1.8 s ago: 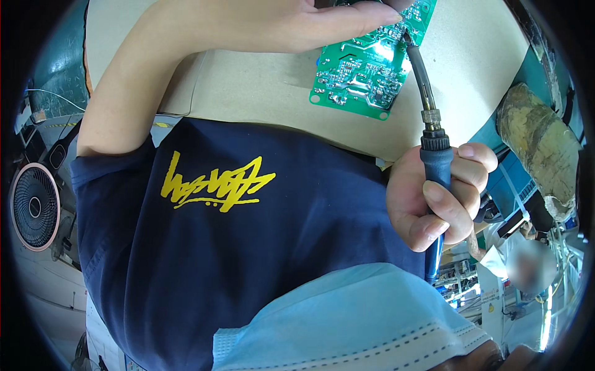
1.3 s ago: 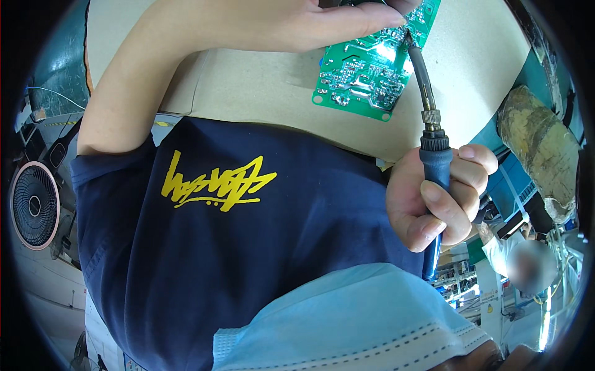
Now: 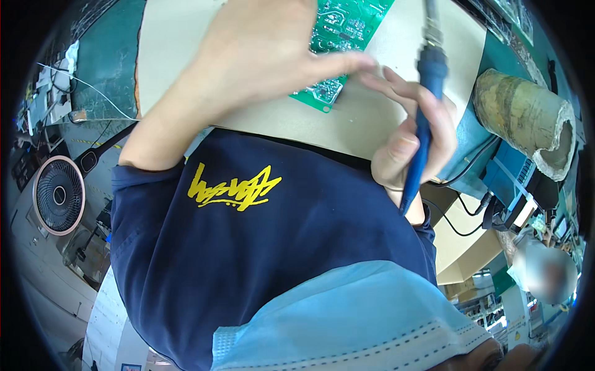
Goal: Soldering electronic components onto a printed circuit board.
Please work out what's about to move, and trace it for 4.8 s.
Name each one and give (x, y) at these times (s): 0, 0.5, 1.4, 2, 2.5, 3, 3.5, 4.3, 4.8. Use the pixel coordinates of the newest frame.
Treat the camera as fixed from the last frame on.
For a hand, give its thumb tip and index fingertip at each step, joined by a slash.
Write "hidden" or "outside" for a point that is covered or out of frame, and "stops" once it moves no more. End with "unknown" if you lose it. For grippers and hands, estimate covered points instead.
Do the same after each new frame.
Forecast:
blue soldering iron: (430, 79) (486, 123) (476, 102) (451, 68) (444, 55) (436, 66) (449, 82) (514, 181) (449, 46)
green circuit board: (342, 39) outside hidden hidden hidden hidden hidden hidden hidden
green circuit board: hidden hidden hidden hidden hidden hidden (326, 59) (337, 70) (337, 70)
thin silver solder wire: (230, 91) (230, 91) (77, 23) outside outside (120, 59) (90, 106) outside (174, 56)
left hand: (339, 50)/(296, 24) outside unknown
right hand: (395, 143)/(425, 80) (459, 181)/(486, 134) (459, 145)/(473, 105) (419, 108)/(441, 78) (415, 97)/(433, 67) (422, 109)/(428, 74) (423, 118)/(436, 84) (495, 186)/(514, 177) (486, 109)/(478, 52)

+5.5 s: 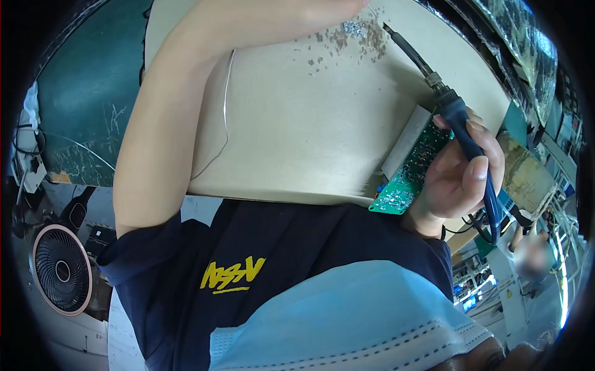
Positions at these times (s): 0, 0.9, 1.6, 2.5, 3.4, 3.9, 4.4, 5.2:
blue soldering iron: (452, 111) (444, 105) (446, 110) (493, 146) (496, 144) (512, 136) (491, 133) (499, 143)
thin silver solder wire: (226, 102) (229, 109) (235, 109) (220, 184) (313, 256) (309, 235) (323, 280) (333, 270)
left hand: outside (349, 5)/(335, 1) (356, 7)/(343, 4) outside (437, 137)/(434, 127) (427, 108)/(425, 96) (433, 147)/(433, 131) (433, 136)/(433, 128)
right hand: (488, 169)/(468, 118) (478, 164)/(458, 106) (478, 169)/(458, 116) (480, 201)/(486, 151) (454, 142)/(471, 171) (472, 137)/(486, 156) (450, 142)/(469, 160) (457, 151)/(477, 163)

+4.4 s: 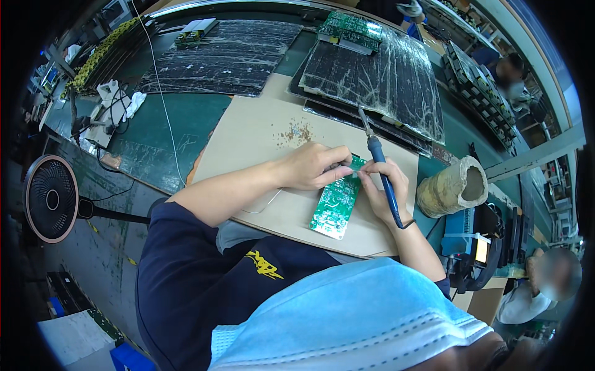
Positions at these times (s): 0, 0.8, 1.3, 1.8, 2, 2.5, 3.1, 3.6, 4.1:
thin silver solder wire: (273, 198) (274, 190) (264, 186) (267, 188) (270, 188) (315, 159) (311, 159) (298, 165) (299, 162)
left hand: (348, 175)/(344, 166) (344, 167)/(342, 163) (330, 165)/(327, 160) (333, 175)/(330, 171) (328, 177)/(326, 172) (284, 216)/(300, 200) (234, 278)/(236, 277) (232, 310)/(233, 309) (271, 231)/(278, 225)

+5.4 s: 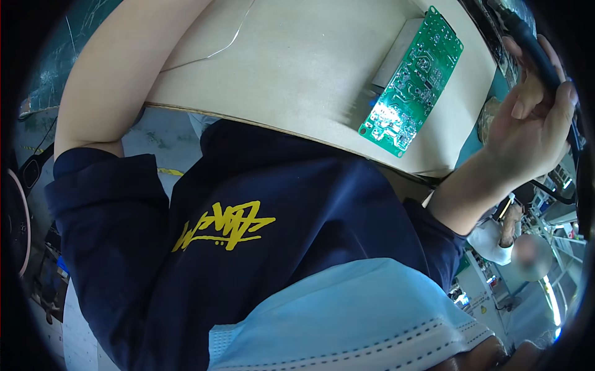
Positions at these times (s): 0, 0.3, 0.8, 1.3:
blue soldering iron: (530, 46) (497, 49) (453, 51) (446, 46)

